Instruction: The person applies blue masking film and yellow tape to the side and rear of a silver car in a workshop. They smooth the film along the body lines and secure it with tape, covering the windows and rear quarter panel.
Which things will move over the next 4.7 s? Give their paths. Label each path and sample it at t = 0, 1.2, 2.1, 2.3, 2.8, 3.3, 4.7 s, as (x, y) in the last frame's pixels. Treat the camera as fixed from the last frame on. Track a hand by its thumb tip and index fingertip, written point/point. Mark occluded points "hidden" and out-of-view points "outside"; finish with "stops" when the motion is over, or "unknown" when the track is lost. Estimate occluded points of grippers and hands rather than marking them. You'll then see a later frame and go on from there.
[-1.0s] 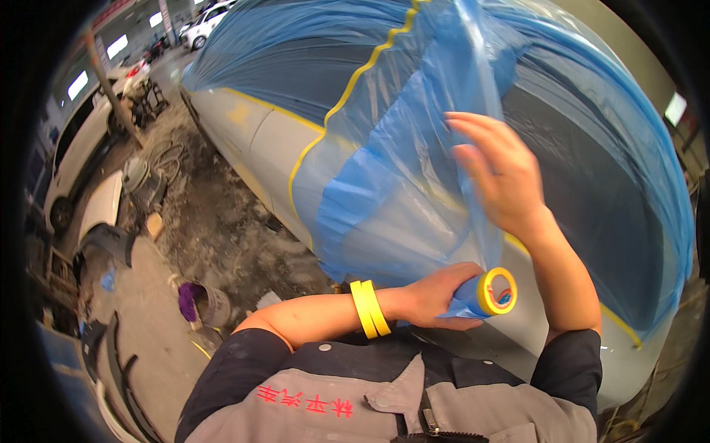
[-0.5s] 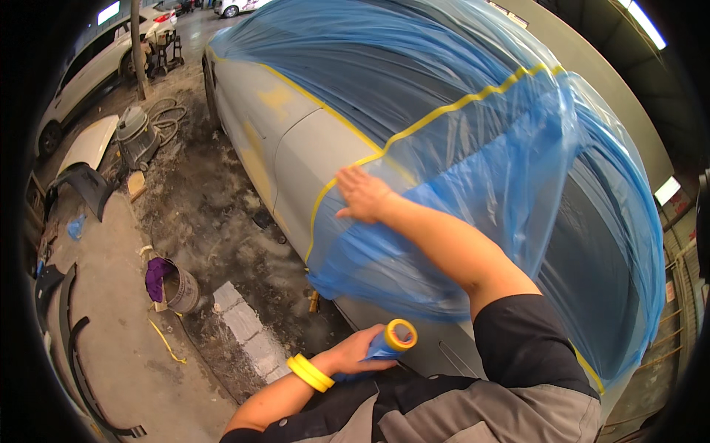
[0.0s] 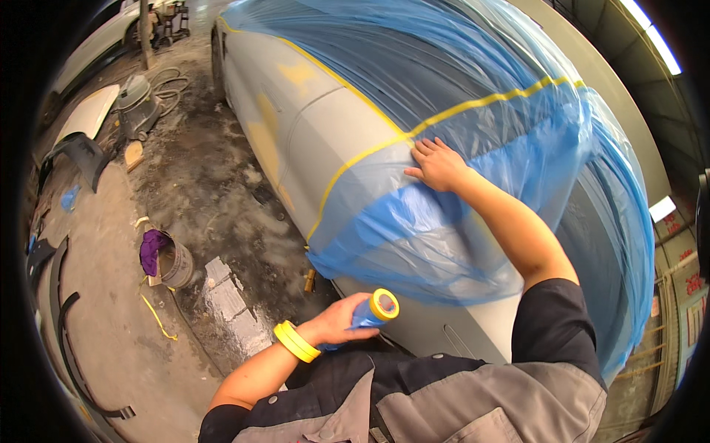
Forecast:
blue masking film roll with yellow tape edge: (369, 313) (422, 293) (415, 383) (421, 393) (460, 430) outside (486, 442)
blue plastic masking film sheet: (466, 199) (477, 216) (500, 257) (508, 277) (529, 335) (566, 374) (565, 390)
yellow masking tape roll: (302, 339) (389, 341) (382, 408) (388, 413) outside outside outside
left hand: (376, 334)/(376, 300) (423, 305)/(413, 285) (418, 397)/(410, 382) (423, 407)/(417, 392) (460, 440)/(457, 427) outside/(489, 441) outside/(481, 441)
right hand: (407, 175)/(414, 149) (554, 327)/(555, 325) (609, 279)/(609, 280) (621, 295)/(622, 296) (636, 322)/(636, 319) (640, 353)/(641, 349) (634, 353)/(639, 344)

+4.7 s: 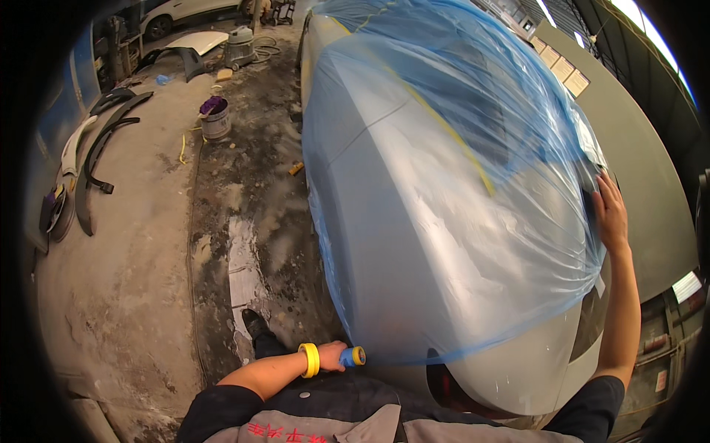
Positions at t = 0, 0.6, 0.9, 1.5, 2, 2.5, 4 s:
blue masking film roll with yellow tape edge: (351, 357) (275, 327) (234, 326) (167, 406) (180, 372) (203, 318) (194, 360)
blue plastic masking film sheet: (438, 177) (413, 195) (413, 195) (387, 201) (418, 168) stops
yellow masking tape roll: (314, 359) (254, 347) (216, 355) (186, 374) (167, 386) (176, 302) (320, 350)
left hand: (344, 369)/(345, 353) (286, 327)/(276, 315) (242, 325)/(234, 313) (174, 403)/(166, 396) (190, 374)/(183, 364) (210, 333)/(219, 316) (308, 376)/(324, 375)
right hand: (599, 197)/(602, 180) (505, 185)/(510, 161) (312, 281)/(318, 262) (318, 278)/(322, 277) (295, 351)/(300, 349) (209, 318)/(219, 297) (327, 351)/(333, 319)

